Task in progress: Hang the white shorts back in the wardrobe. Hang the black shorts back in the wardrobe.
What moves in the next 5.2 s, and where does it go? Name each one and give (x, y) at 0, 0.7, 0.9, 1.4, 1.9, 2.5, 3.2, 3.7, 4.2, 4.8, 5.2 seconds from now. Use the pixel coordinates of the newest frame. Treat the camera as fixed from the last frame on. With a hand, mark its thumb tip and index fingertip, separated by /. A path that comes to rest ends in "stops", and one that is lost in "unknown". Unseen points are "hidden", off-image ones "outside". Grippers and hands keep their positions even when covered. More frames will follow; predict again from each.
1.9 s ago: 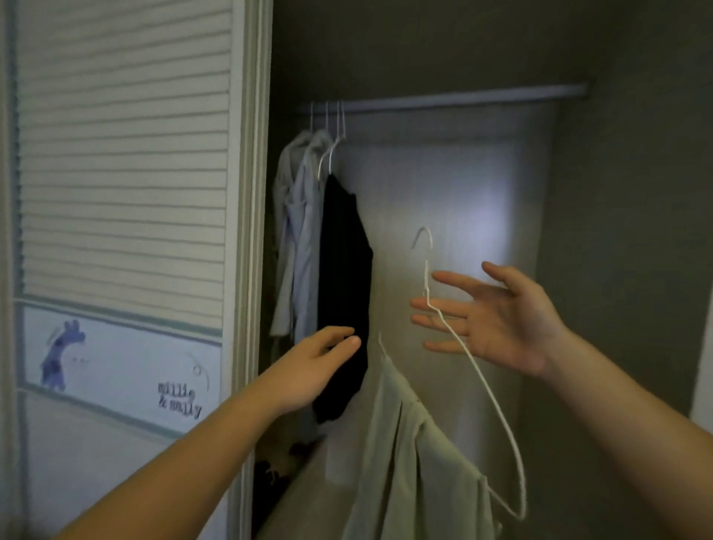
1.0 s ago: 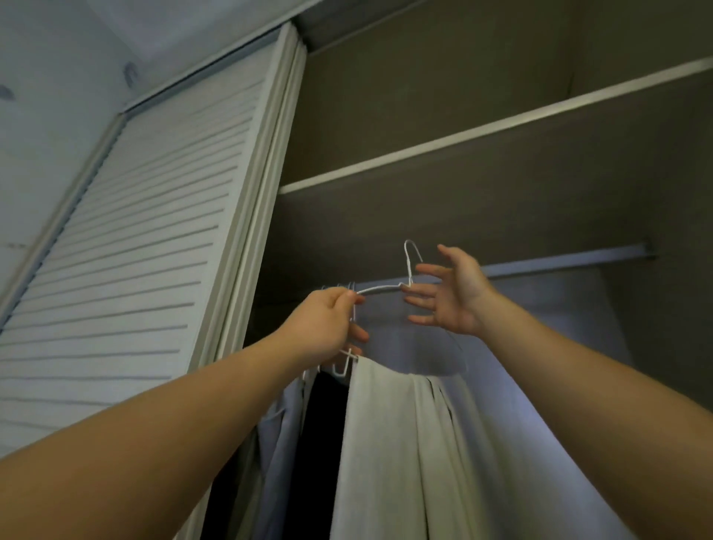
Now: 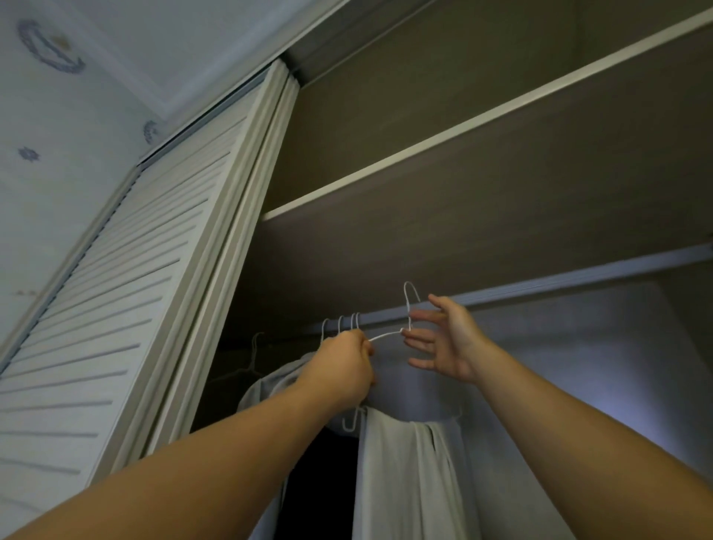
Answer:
white shorts on a hanger: (412, 477) (397, 492) (373, 492) (340, 506) (360, 536) hidden hidden hidden hidden hidden hidden
left hand: (368, 353)/(374, 355) (359, 384)/(367, 360) (349, 382)/(357, 357) (309, 404)/(327, 367) (281, 369)/(283, 318) unknown
right hand: (426, 300)/(405, 315) (408, 367)/(414, 346) (368, 383)/(386, 351) (336, 381)/(343, 363) (327, 353)/(338, 322) unknown

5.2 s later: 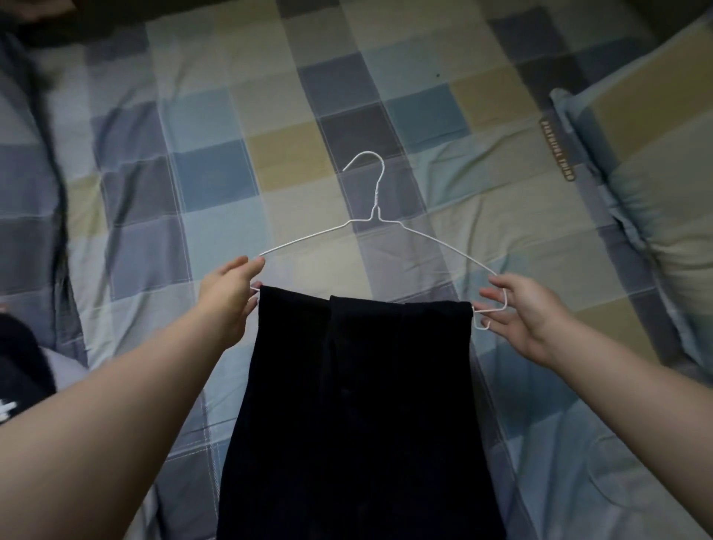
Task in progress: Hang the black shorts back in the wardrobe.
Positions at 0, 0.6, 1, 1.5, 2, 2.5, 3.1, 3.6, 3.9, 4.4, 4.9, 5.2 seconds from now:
black shorts on a hanger: (362, 418) outside hidden hidden hidden hidden hidden hidden hidden hidden hidden hidden
left hand: (261, 257)/(252, 259) outside unknown

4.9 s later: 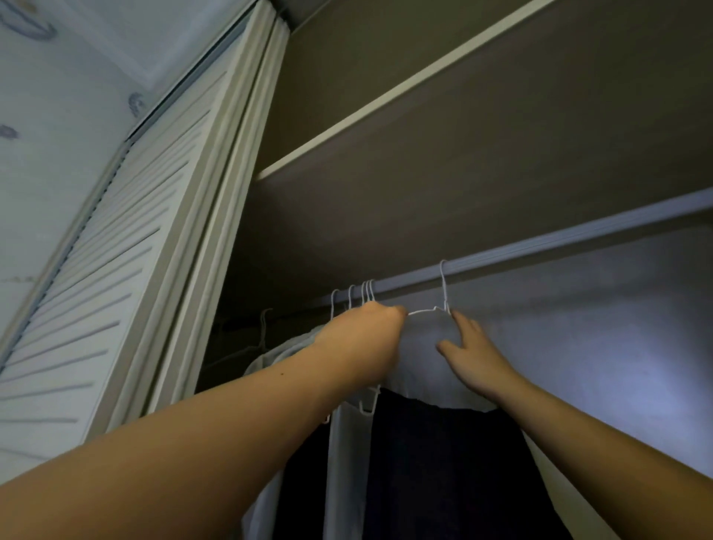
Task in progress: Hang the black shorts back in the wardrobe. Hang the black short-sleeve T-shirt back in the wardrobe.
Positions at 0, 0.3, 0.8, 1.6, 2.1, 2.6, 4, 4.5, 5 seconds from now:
black shorts on a hanger: (451, 470) (416, 475) (380, 483) (307, 473) stops
left hand: (388, 336)/(401, 318) (359, 339)/(374, 326) (340, 378)/(343, 356) outside unknown
right hand: (438, 340)/(445, 310) (399, 353)/(409, 314) (348, 355)/(366, 330) (174, 334)/(223, 287) unknown

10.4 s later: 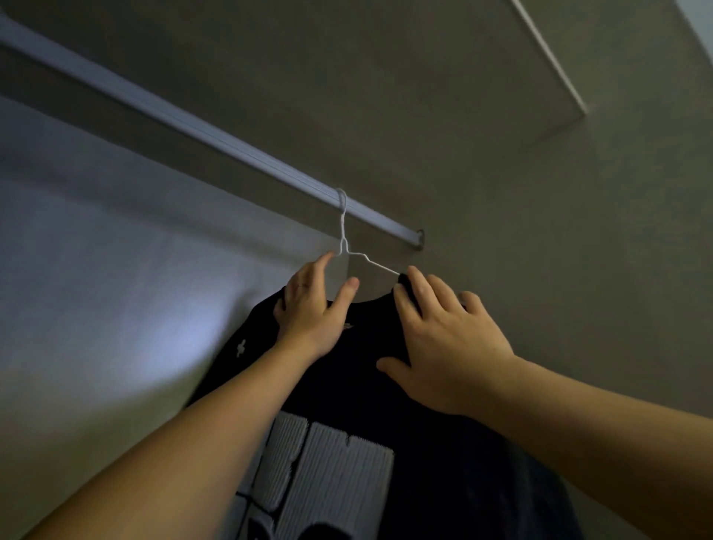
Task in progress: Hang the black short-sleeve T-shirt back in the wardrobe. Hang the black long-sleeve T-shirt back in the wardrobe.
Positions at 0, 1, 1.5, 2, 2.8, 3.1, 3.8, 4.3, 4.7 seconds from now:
black short-sleeve printed T-shirt on a hanger: (351, 445) (473, 477) hidden hidden hidden hidden hidden hidden hidden
left hand: (352, 278)/(333, 250) (438, 303)/(414, 286) outside/(697, 525) unknown
right hand: (374, 357)/(396, 274) (478, 375)/(476, 308) outside unknown

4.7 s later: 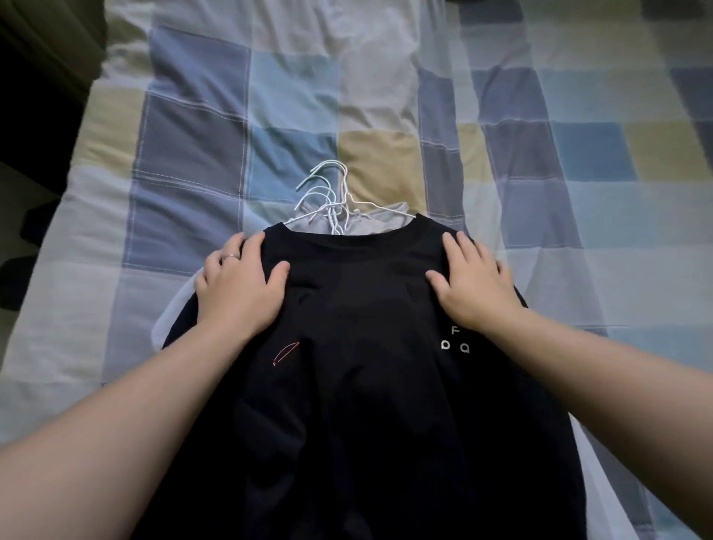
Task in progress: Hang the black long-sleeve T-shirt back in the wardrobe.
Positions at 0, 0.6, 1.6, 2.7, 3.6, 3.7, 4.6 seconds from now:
black long-sleeve T-shirt on a hanger: (362, 384) (380, 378) hidden hidden hidden hidden hidden
left hand: (282, 259)/(257, 233) (264, 216)/(262, 220) unknown
right hand: (431, 266)/(449, 232) (518, 212)/(508, 221) unknown

